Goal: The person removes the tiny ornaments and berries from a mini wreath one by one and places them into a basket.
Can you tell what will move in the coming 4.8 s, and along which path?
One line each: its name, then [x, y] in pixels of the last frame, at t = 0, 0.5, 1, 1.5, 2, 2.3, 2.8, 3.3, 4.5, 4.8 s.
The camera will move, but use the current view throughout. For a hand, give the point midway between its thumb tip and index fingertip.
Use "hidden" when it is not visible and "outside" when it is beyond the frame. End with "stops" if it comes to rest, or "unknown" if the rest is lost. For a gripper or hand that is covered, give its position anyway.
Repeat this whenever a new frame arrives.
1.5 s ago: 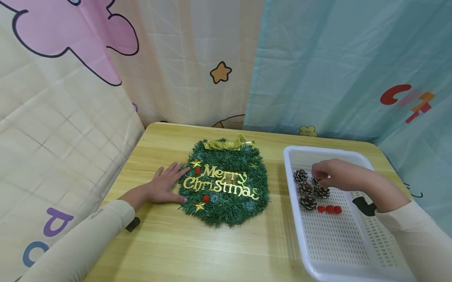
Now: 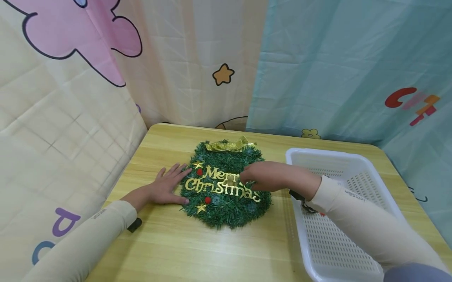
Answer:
right hand: [246, 190] [219, 192] [211, 193] [211, 194] [207, 198] [206, 199] stops

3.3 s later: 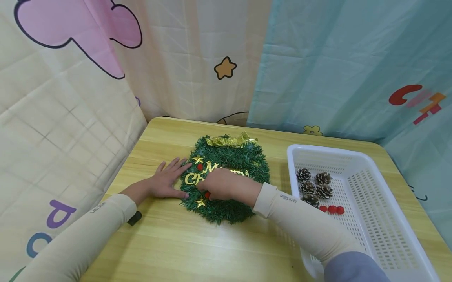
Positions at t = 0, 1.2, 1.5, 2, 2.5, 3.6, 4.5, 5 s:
small red berry ball: [207, 195] [207, 194] [207, 195] [207, 195] [207, 196] [208, 193] [218, 187] [237, 183]
right hand: [204, 198] [203, 198] [204, 196] [205, 195] [203, 199] [206, 197] [216, 191] [236, 188]

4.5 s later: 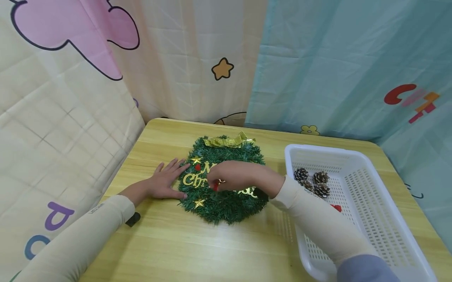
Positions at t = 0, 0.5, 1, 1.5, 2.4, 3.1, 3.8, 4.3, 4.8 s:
small red berry ball: [216, 187] [235, 182] [260, 182] [284, 189] [322, 198] [327, 208] [327, 211] stops
right hand: [214, 192] [233, 188] [259, 188] [282, 197] [320, 204] [326, 214] [328, 216] stops

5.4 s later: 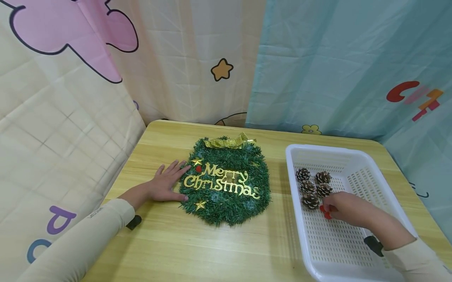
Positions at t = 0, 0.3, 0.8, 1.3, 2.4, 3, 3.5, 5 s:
right hand: [328, 217] [326, 217] [315, 204] [292, 187] [229, 178] [207, 170] [197, 171] [197, 171]

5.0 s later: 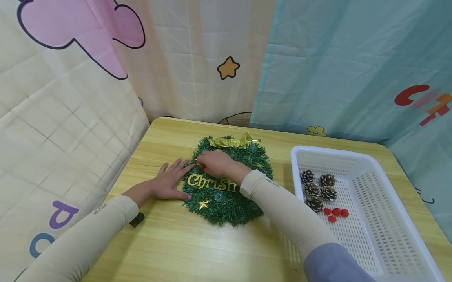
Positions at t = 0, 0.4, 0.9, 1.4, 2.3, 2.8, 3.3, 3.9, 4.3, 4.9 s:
small red berry ball: [203, 166] [203, 167] [203, 167] [203, 167] [204, 164] [212, 162] [229, 166] [255, 170] [278, 172] [315, 189]
right hand: [201, 170] [201, 171] [201, 171] [200, 171] [200, 169] [210, 165] [226, 171] [252, 175] [275, 177] [313, 194]

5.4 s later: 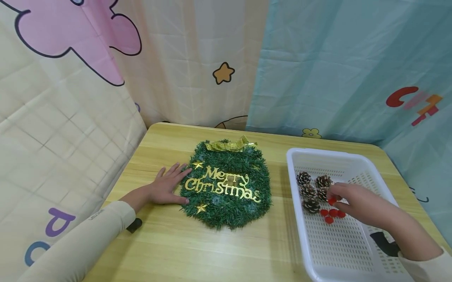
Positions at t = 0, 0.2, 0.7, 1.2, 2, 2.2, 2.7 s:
small red berry ball: [332, 201] [335, 206] [339, 211] [340, 219] [339, 222] stops
right hand: [329, 208] [334, 212] [336, 218] [341, 222] stops

